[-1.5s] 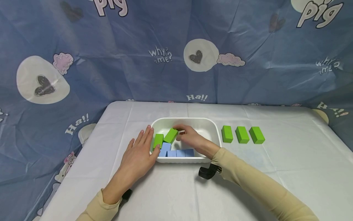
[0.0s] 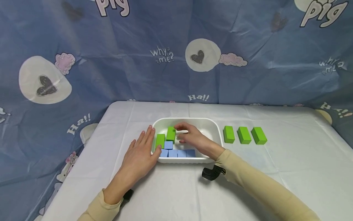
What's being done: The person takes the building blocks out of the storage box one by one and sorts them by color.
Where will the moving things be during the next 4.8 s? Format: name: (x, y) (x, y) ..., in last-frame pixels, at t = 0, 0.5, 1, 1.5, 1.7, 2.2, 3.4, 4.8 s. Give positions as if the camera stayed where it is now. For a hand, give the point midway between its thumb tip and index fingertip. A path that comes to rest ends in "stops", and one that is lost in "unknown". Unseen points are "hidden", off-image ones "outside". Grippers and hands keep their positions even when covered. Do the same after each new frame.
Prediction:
green rectangular block: (171, 134) (171, 134) (170, 133) (172, 136) (173, 137) (179, 140) (178, 139) (193, 127)
right hand: (172, 132) (175, 129) (167, 130) (169, 133) (170, 133) (177, 134) (177, 139) (192, 127)

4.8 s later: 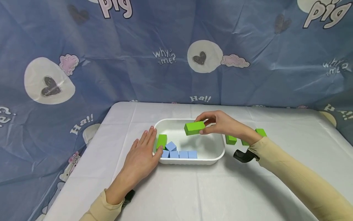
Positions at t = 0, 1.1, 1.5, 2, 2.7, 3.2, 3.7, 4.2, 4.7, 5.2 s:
green rectangular block: (195, 128) (241, 117) (258, 118) (272, 122) (276, 136) stops
right hand: (194, 128) (240, 119) (256, 120) (272, 126) (277, 135) (276, 139) (277, 139) (283, 134) (267, 125) (241, 126)

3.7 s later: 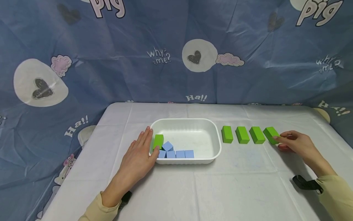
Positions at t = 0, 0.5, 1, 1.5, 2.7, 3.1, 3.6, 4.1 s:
right hand: (273, 137) (278, 132) (263, 123) (236, 124) (186, 127) (171, 126) (156, 132) (155, 136)

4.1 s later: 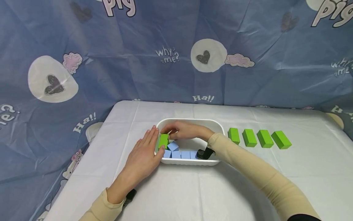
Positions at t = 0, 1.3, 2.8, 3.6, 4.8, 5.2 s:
green rectangular block: (164, 141) (166, 144) (188, 122) (216, 119) (273, 118) (287, 119)
right hand: (161, 136) (161, 139) (183, 115) (212, 112) (269, 110) (283, 111)

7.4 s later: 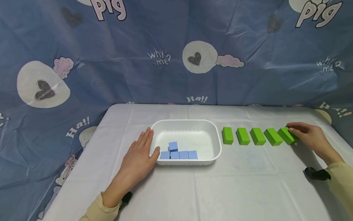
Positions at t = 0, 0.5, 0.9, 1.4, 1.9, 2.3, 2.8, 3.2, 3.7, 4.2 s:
right hand: (284, 126) (283, 121) (277, 118) (259, 115) (236, 123) (215, 136) (197, 144) (189, 149) (189, 156) (191, 156)

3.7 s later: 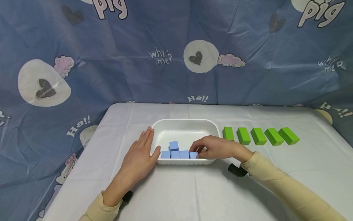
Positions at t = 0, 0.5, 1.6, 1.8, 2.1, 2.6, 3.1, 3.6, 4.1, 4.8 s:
light blue cube: (194, 155) (194, 155) (193, 152) (193, 151) (194, 147) (211, 139) (229, 142) (235, 155) (235, 161) (235, 163)
right hand: (190, 156) (191, 156) (192, 152) (192, 150) (194, 146) (210, 139) (228, 143) (233, 155) (233, 161) (234, 163)

